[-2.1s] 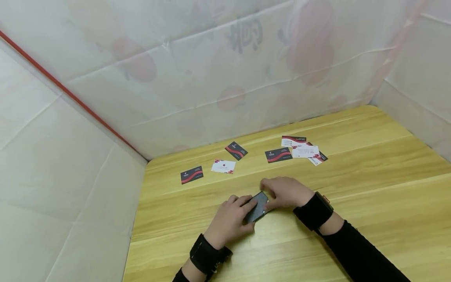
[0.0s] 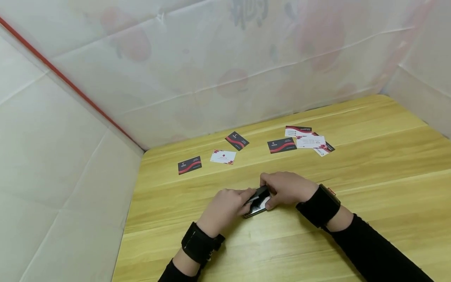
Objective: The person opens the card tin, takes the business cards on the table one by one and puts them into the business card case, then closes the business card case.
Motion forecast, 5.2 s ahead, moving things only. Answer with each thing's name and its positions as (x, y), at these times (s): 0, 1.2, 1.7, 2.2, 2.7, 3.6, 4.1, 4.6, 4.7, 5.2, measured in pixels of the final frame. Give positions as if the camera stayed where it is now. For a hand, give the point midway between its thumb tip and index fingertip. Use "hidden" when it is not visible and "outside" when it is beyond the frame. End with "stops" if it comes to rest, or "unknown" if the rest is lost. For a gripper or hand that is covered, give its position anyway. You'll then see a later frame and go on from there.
dark business card with red wave: (282, 145) (282, 145) (282, 145) (282, 145) (282, 148) (279, 173) (287, 177) (288, 179) (286, 168) (293, 154)
left hand: (257, 198) (250, 196) (248, 201) (251, 200) (251, 200) (255, 203) (255, 202) unknown
right hand: (269, 201) (263, 196) (264, 198) (273, 173) (281, 167) (282, 175) (287, 178) (286, 175) (288, 174) (293, 171)

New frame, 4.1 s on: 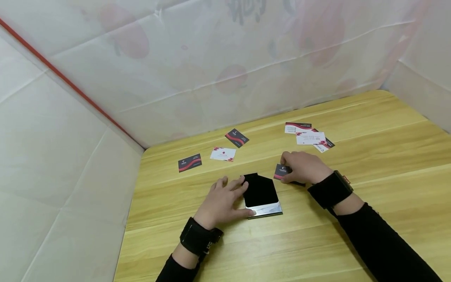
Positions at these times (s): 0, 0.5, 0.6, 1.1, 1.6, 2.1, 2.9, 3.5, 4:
dark business card with red wave: (287, 174) (287, 176) (286, 165) (292, 150) (280, 160) (282, 161) (281, 163) (280, 165) (278, 167)
right hand: (287, 175) (286, 172) (287, 171) (292, 168) (282, 168) (291, 165) (292, 166) (289, 163) (286, 161)

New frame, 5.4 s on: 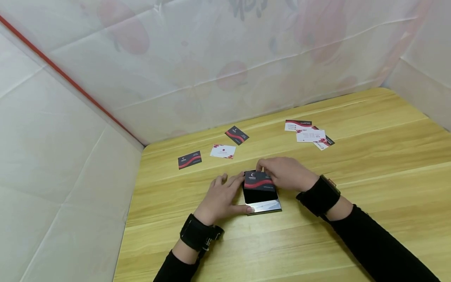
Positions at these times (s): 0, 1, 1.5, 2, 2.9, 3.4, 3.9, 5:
dark business card with red wave: (259, 181) (260, 192) (259, 195) stops
right hand: (266, 174) (263, 182) (264, 187) (265, 189) (267, 194) (266, 198) (266, 196) (296, 153)

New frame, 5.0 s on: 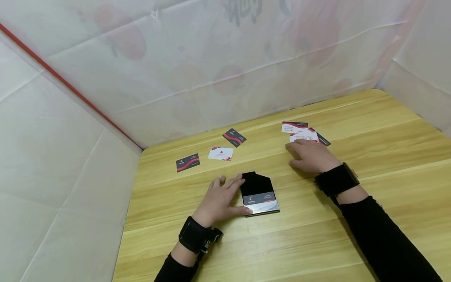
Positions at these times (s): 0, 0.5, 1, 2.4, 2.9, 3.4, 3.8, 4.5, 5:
white business card with red floral corners: (304, 137) (281, 155) (279, 162) (276, 168) (276, 167) (272, 168) (273, 166) stops
right hand: (293, 154) (283, 164) (282, 168) (284, 170) (284, 170) (284, 167) (277, 170) (275, 161) (277, 161)

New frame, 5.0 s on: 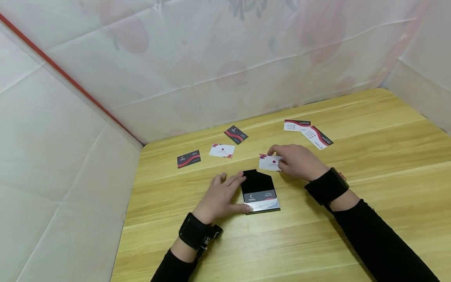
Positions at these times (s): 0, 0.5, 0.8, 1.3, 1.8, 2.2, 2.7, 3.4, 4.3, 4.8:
white business card with red floral corners: (272, 162) (268, 165) (264, 170) (258, 180) (256, 186) (257, 190) (257, 192) (256, 195) stops
right hand: (279, 159) (275, 161) (270, 166) (263, 174) (259, 180) (261, 183) (262, 187) (263, 193) (263, 196) (264, 198)

